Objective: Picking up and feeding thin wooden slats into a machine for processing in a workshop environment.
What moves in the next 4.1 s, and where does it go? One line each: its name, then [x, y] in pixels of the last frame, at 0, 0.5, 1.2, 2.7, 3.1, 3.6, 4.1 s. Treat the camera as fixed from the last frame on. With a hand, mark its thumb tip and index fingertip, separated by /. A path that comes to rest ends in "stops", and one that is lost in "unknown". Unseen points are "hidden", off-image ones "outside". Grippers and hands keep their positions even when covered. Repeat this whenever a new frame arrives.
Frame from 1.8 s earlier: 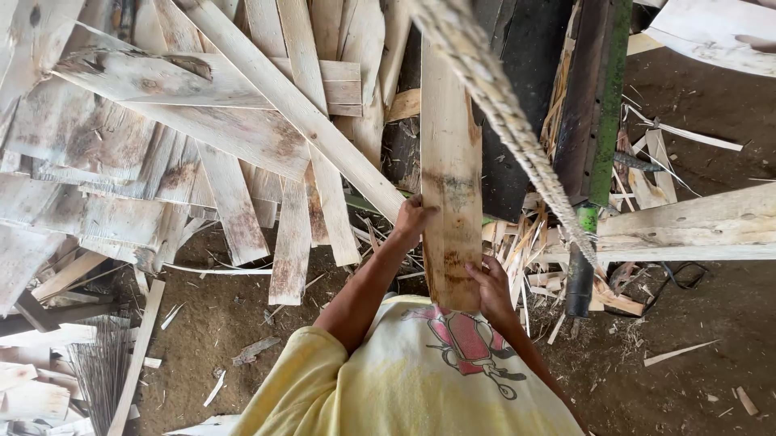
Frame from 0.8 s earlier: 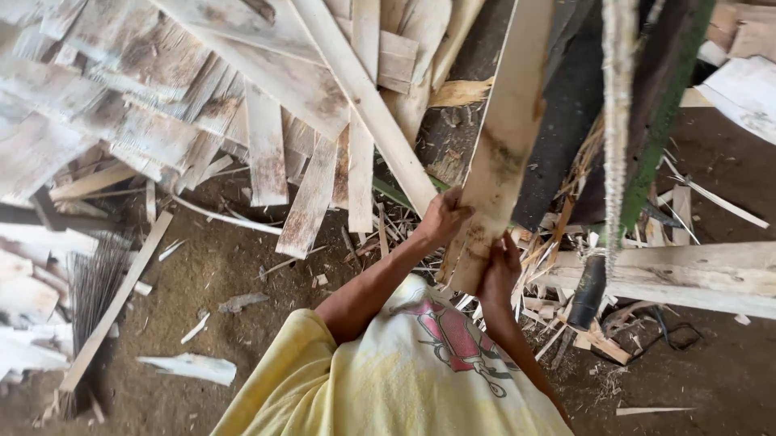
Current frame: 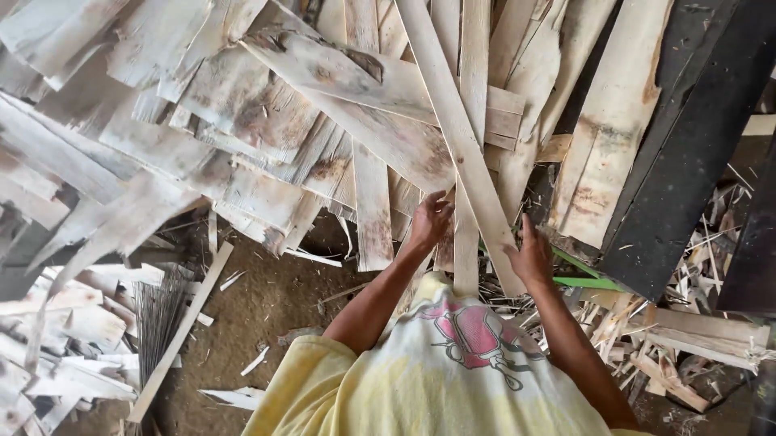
long pale slat with a small knot: [458, 133] [508, 123] [531, 153] [532, 83] [546, 81] [535, 74] [590, 51]
narrow pale slat: [473, 103] [461, 136] [455, 148] [519, 96] [531, 93] [520, 79] [577, 82]
wide veneer piece with dark bark knot: [388, 82] [388, 82] [388, 82] [380, 64] [380, 57] [393, 50] hidden
left hand: [451, 205]/[442, 193] [445, 247]/[438, 247] [445, 212]/[448, 209] [422, 108]/[424, 104] [414, 114]/[377, 75] [391, 105]/[381, 82] unknown
right hand: [501, 247]/[526, 214] [507, 224]/[513, 232] [519, 212]/[527, 202] [502, 209]/[516, 197] [505, 202]/[527, 191] [493, 199]/[506, 187] [535, 186]/[550, 170]

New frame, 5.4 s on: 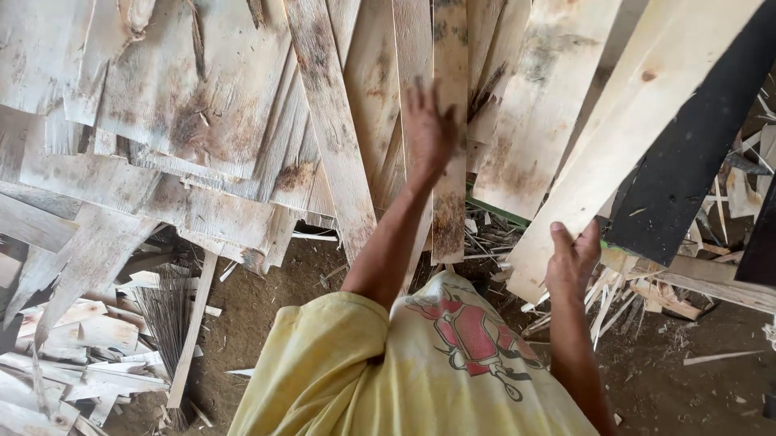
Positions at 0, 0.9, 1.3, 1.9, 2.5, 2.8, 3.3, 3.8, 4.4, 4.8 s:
long pale slat with a small knot: [637, 103] [476, 76] [499, 65] [479, 75] [450, 97] [438, 112] [438, 127] [443, 130] [445, 127] [440, 122]
narrow pale slat: [616, 85] [455, 63] [466, 68] [455, 62] [417, 85] [412, 106] [427, 121] [430, 124] [428, 130] [423, 125]
narrow slat with dark stains: [450, 85] [443, 93] [460, 90] [443, 109] [430, 134] [420, 128] [402, 118] [407, 114] stops
narrow grainy slat: [413, 55] [418, 20] [360, 56] [416, 52] [406, 84] [382, 96] [413, 122] [417, 129] [417, 144] [413, 138]
left hand: [460, 102]/[444, 75] [416, 89]/[409, 79] [348, 49]/[346, 38] [421, 125]/[420, 119] [407, 125]/[428, 133] [400, 140]/[447, 125] [424, 162]/[445, 155] [438, 169]/[448, 162] [449, 176]/[448, 161] [437, 170]/[452, 162]
right hand: [551, 222]/[564, 213] [462, 222]/[490, 200] [485, 201]/[496, 169] [464, 220]/[482, 190] [467, 240]/[476, 218] [443, 261]/[459, 223] [470, 245]/[475, 226] [467, 250]/[467, 231] stops

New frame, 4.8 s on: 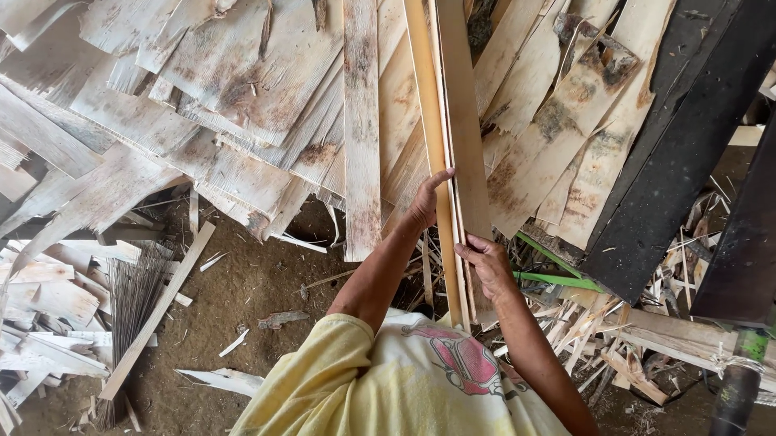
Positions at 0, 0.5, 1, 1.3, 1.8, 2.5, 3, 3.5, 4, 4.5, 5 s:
long pale slat with a small knot: [458, 133] [456, 136] [454, 139] [441, 141] hidden hidden hidden hidden hidden hidden hidden
narrow slat with dark stains: [430, 127] [479, 135] [490, 133] [470, 136] [465, 139] [449, 147] [445, 146] [585, 163] [656, 220] [674, 226] [660, 208]
narrow grainy slat: [443, 127] [439, 147] [430, 133] [420, 129] [452, 109] stops
green cutter blade lever with black handle: [746, 254] [746, 254] [746, 254] [746, 254] [746, 254] [746, 254] [746, 254] [746, 254] [746, 254] outside [736, 268]
left hand: [449, 170]/[460, 173] [429, 167]/[439, 168] [422, 159]/[413, 125] [413, 144]/[410, 127] [447, 93]/[434, 77] [423, 119]/[412, 102] [442, 228]/[423, 195] [537, 271]/[535, 226] [558, 342]/[571, 312] [582, 310]/[602, 285] [582, 273]/[599, 248]
right hand: [457, 246]/[462, 234] [507, 234]/[508, 230] [502, 246]/[505, 242] [491, 247]/[493, 244] [487, 262]/[493, 251] [458, 255]/[460, 243] [460, 250]/[477, 229] [537, 303]/[559, 287] [580, 336]/[594, 326] [681, 398]/[694, 373] [632, 373]/[666, 357]

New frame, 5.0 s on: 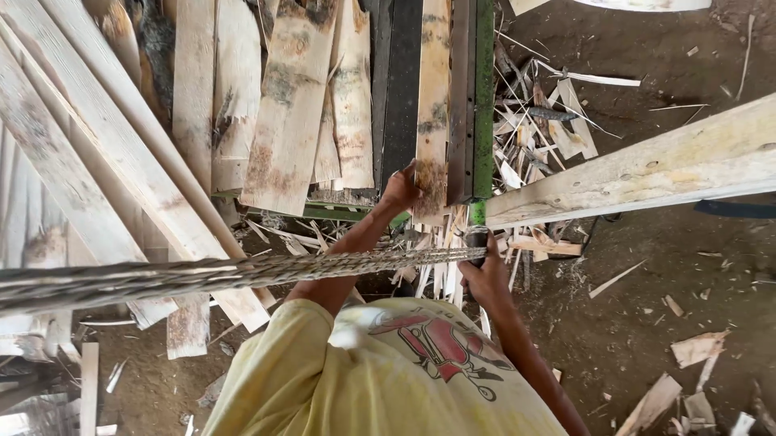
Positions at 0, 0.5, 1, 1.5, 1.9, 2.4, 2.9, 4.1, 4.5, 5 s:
narrow slat with dark stains: [433, 91] [424, 93] [416, 104] [362, 125] [263, 184] [204, 164] [313, 99] [420, 127] [420, 117] [420, 123]
green cutter blade lever with black handle: [479, 115] [474, 115] [477, 129] [485, 101] [485, 101] [485, 101] [485, 101] [494, 95] [484, 94] [481, 106]
left hand: [417, 190]/[416, 159] [411, 182]/[404, 158] [405, 180]/[394, 153] [316, 220]/[328, 204] [181, 276]/[190, 247] [157, 181]/[159, 169] [267, 42]/[273, 53] [407, 269]/[405, 255] [411, 237]/[407, 229] [416, 235]/[414, 229]
right hand: [461, 263]/[486, 228] [462, 265]/[479, 233] [461, 262]/[478, 232] [407, 241]/[432, 205] [321, 120]/[315, 104] [223, 187]/[210, 123] [416, 275]/[419, 263] [485, 257]/[495, 233] [474, 255]/[490, 219] [472, 257]/[485, 226]

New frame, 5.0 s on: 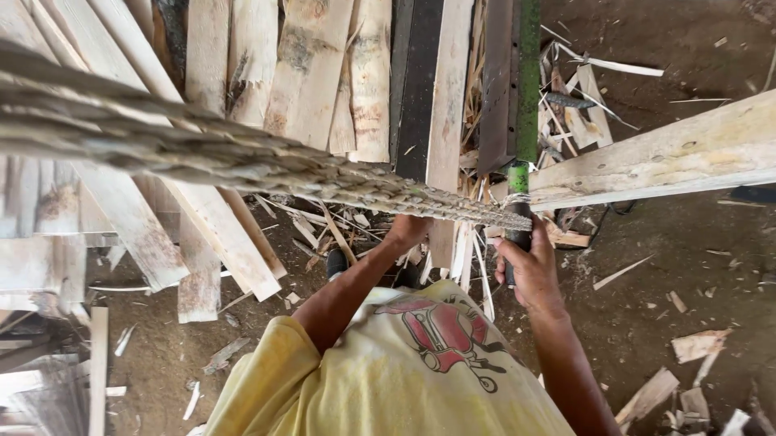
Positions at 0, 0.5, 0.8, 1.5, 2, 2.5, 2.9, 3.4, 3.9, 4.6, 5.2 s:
narrow slat with dark stains: [447, 103] [457, 119] [461, 125] [464, 112] [466, 111] [470, 104] [463, 99] [460, 51] [438, 82] [430, 77] [461, 79]
green cutter blade lever with black handle: [519, 85] [525, 100] [531, 112] [514, 121] [512, 124] [514, 128] [509, 124] [506, 106] [505, 99] [515, 96] [522, 94]
left hand: [435, 218]/[433, 212] [451, 224]/[449, 206] [447, 232]/[440, 208] [451, 211]/[444, 184] [452, 197]/[452, 173] [461, 157]/[464, 136] [448, 150]/[445, 116] [439, 135]/[432, 114] [406, 148]/[449, 162] [402, 187]/[397, 175] [446, 179]/[434, 150]
right hand: [498, 242]/[514, 211] [503, 248]/[520, 218] [505, 253]/[522, 224] [490, 257]/[515, 232] [488, 258]/[515, 232] [496, 261]/[519, 230] [494, 262]/[517, 232] [486, 256]/[513, 229] [487, 258]/[514, 233] [492, 250]/[513, 226] [501, 251]/[516, 227]

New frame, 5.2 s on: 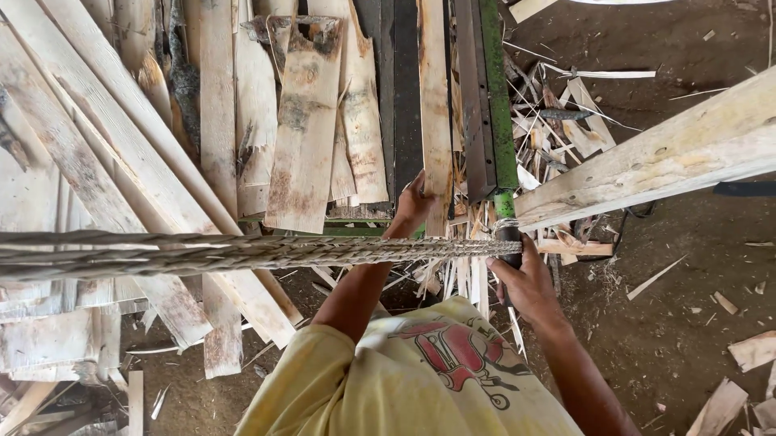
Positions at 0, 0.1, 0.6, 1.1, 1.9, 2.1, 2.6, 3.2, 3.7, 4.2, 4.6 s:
narrow slat with dark stains: [435, 103] [439, 101] [436, 114] [436, 120] [437, 147] [437, 144] [413, 141] [405, 132] [391, 116] [397, 163] [404, 170]
green cutter blade lever with black handle: [491, 109] [486, 110] [455, 131] [443, 135] [452, 119] [449, 133] [460, 121] [448, 140] stops
left hand: [435, 198]/[420, 171] [436, 195]/[424, 168] [437, 194]/[423, 168] [439, 191]/[420, 160] [434, 192]/[419, 162] [434, 191]/[422, 160] [407, 225]/[408, 216] [401, 235]/[408, 222] [393, 204]/[400, 199] [380, 183]/[383, 156] [373, 123]/[370, 104]
right hand: [489, 259]/[502, 235] [489, 262]/[502, 237] [472, 271]/[490, 248] [471, 270]/[486, 245] [481, 274]/[499, 248] [463, 277]/[482, 253] [472, 269]/[491, 250] [417, 265]/[420, 269] [404, 288]/[405, 285] [396, 259]/[399, 247] [451, 275]/[454, 275]

